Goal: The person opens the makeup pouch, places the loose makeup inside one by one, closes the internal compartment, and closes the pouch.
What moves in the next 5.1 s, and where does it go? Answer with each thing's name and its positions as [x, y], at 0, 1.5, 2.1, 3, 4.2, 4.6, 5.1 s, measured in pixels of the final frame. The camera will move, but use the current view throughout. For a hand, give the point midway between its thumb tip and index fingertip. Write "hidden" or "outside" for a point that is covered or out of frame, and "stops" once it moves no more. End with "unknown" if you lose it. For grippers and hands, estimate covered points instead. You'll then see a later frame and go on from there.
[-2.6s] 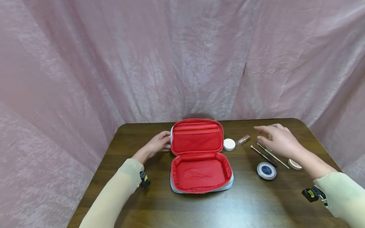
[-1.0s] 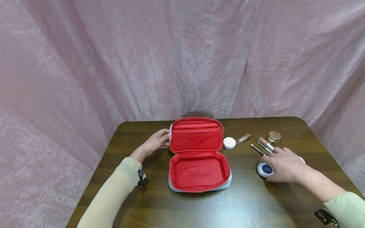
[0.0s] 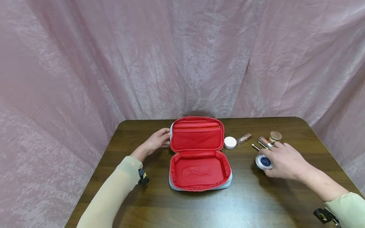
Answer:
round compact with navy label: [264, 162] [212, 164] stops
right hand: [260, 162] [209, 164] [209, 166] [208, 166] [236, 138] [260, 123] [271, 128]

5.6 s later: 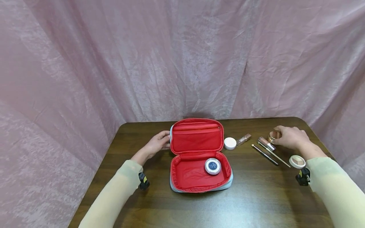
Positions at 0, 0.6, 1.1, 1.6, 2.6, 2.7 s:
gold-lidded jar: [274, 137] [274, 137] [274, 137] [279, 132] [237, 134] [231, 136]
right hand: [270, 135] [269, 138] [269, 139] [274, 134] [234, 136] [228, 138]

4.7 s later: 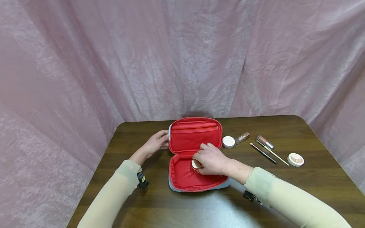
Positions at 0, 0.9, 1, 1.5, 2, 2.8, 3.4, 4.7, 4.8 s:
round three-shade concealer palette: [296, 160] [296, 160] [296, 160] [296, 160] [296, 160] [295, 160] [295, 159] [227, 158] [223, 162]
right hand: [197, 166] [196, 158] [198, 156] [232, 140] [274, 138] [288, 156] [289, 156] [223, 158] [218, 161]

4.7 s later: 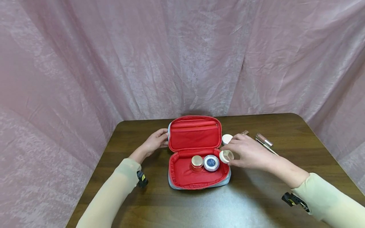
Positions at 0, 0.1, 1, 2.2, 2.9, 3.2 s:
round three-shade concealer palette: [226, 156] [222, 160] [209, 176] [212, 176] stops
right hand: [223, 156] [218, 159] [207, 173] [205, 174] [220, 144] [230, 133]

